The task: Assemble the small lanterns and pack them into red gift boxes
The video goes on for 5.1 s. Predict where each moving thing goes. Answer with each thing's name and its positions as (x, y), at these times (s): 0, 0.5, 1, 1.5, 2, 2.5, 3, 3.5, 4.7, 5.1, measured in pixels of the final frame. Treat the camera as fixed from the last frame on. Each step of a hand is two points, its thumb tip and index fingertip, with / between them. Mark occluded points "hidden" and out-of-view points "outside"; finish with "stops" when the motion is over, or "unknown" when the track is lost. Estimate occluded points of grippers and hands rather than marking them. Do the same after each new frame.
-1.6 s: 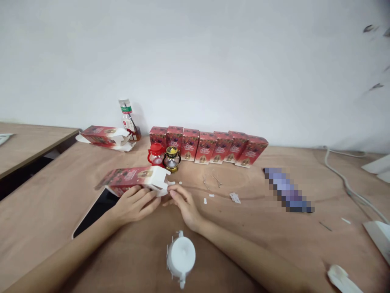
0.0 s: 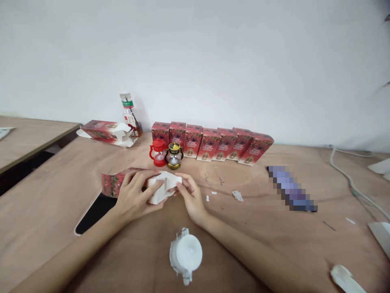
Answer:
red gift box: (141, 186) (143, 187) (145, 190) (148, 193) (151, 180) (155, 175) (164, 175) (165, 187) hidden (168, 190)
white lantern: (186, 254) (186, 254) (186, 254) (186, 254) (186, 254) (186, 254) (161, 241) (191, 178) (174, 182) (175, 184)
left hand: (164, 193)/(164, 182) (162, 193)/(166, 182) (163, 199)/(170, 188) (167, 206)/(171, 196) (154, 169)/(138, 145) (161, 180)/(150, 162) (164, 192)/(145, 178) (172, 206)/(157, 185) unknown
right hand: (177, 182)/(174, 177) (178, 187)/(172, 184) (171, 193)/(173, 188) (169, 201)/(167, 182) (166, 210)/(158, 216) (176, 281)/(165, 251) (163, 274)/(148, 249) (192, 177)/(208, 145) (174, 187)/(163, 187) (178, 167)/(168, 170)

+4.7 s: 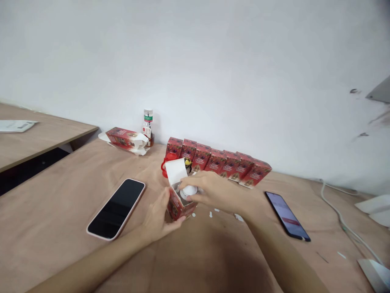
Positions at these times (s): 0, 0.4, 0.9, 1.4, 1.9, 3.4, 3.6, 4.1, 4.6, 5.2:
red gift box: hidden (184, 198) (186, 202) (186, 199) (289, 184) (262, 171) stops
black and gold lantern: (188, 165) (188, 165) (188, 165) (188, 165) (188, 165) (182, 170) (185, 173) (192, 180) (181, 215) (199, 196)
right hand: (190, 196)/(180, 195) (198, 178)/(190, 180) (188, 198)/(174, 184) (187, 216)/(179, 194) (294, 188)/(285, 172) (179, 175)/(174, 165) (188, 172)/(180, 168) (194, 184)/(195, 177) (178, 224)/(183, 203) (188, 196)/(198, 190)

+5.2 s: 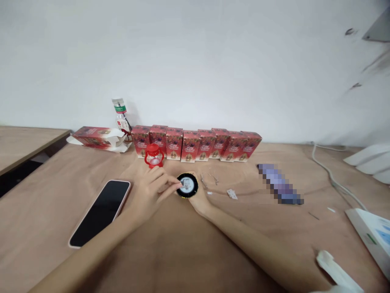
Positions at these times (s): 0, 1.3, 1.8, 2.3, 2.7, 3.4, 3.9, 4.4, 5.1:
black and gold lantern: (187, 186) (205, 171) (199, 175) stops
silver button battery: hidden (181, 188) (181, 183) (178, 175) (175, 168) (198, 173) (198, 173) hidden hidden
silver button battery: hidden hidden hidden hidden (179, 183) hidden hidden (179, 182) (191, 161)
left hand: (178, 185)/(177, 186) (181, 188)/(181, 185) (179, 184)/(179, 183) (181, 183)/(180, 186) (173, 172)/(173, 179) (196, 168)/(194, 174) (198, 169)/(195, 167) (176, 185)/(177, 186) (190, 160)/(188, 163)
right hand: (174, 189)/(185, 180) (190, 177)/(196, 172) (186, 180)/(193, 172) stops

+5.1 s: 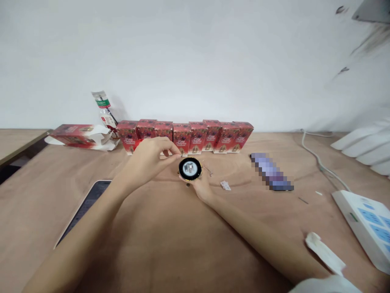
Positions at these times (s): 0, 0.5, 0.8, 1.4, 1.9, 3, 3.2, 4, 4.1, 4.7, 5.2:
black and gold lantern: (190, 169) (190, 170) (190, 170) (190, 171) (195, 164) (169, 173) (169, 173) (169, 172) (167, 172) (175, 179) (175, 179)
small white battery cover: hidden hidden hidden hidden hidden (202, 190) (202, 190) (193, 185) (192, 185) (183, 180) (182, 180)
silver button battery: (180, 155) (189, 167) (189, 167) (189, 168) hidden hidden hidden hidden hidden hidden hidden
left hand: (179, 154)/(178, 158) (188, 164)/(184, 168) (187, 162)/(184, 167) (188, 162)/(183, 169) (200, 181)/(199, 155) (176, 179)/(170, 163) (176, 179)/(171, 165) (174, 177)/(167, 166) (171, 176)/(164, 165) (175, 180)/(172, 169) (176, 181)/(173, 170)
right hand: (178, 176)/(185, 166) (178, 175)/(184, 168) (177, 175)/(184, 168) (178, 175)/(185, 168) (182, 172)/(187, 164) (208, 186)/(206, 184) (213, 184)/(210, 182) (187, 193)/(186, 192) (179, 195)/(179, 196) (189, 186)/(179, 179) (191, 186)/(179, 182)

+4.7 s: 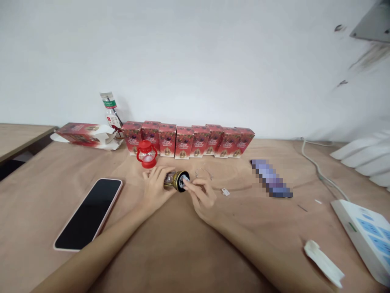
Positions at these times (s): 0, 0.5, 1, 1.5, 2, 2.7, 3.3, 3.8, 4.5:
left hand: (176, 182)/(174, 171) (177, 183)/(175, 171) (179, 184)/(176, 173) (180, 187)/(177, 174) (176, 187)/(175, 176) (178, 188)/(172, 183) (182, 192)/(175, 186) (185, 195)/(178, 182) (182, 188)/(176, 173)
right hand: (191, 188)/(181, 181) (193, 188)/(181, 183) (194, 187)/(182, 185) (192, 187)/(182, 185) (194, 189)/(183, 181) (186, 190)/(188, 180) (187, 195)/(187, 187) (185, 198)/(186, 182) (181, 191)/(188, 185)

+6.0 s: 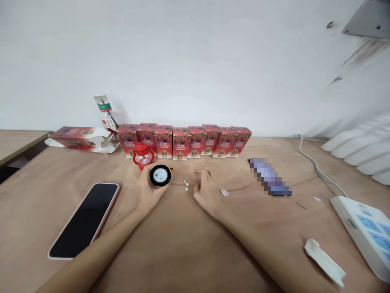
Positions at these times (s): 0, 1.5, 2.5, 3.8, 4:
black and gold lantern: (160, 176) (172, 180) (175, 181) stops
left hand: (168, 177)/(160, 166) (175, 184)/(169, 170) (170, 186)/(171, 172) (173, 184)/(173, 173) (173, 184)/(171, 173)
right hand: (200, 185)/(193, 175) (201, 190)/(199, 194) (189, 180)/(187, 184) (190, 180)/(189, 184) (192, 176)/(194, 179)

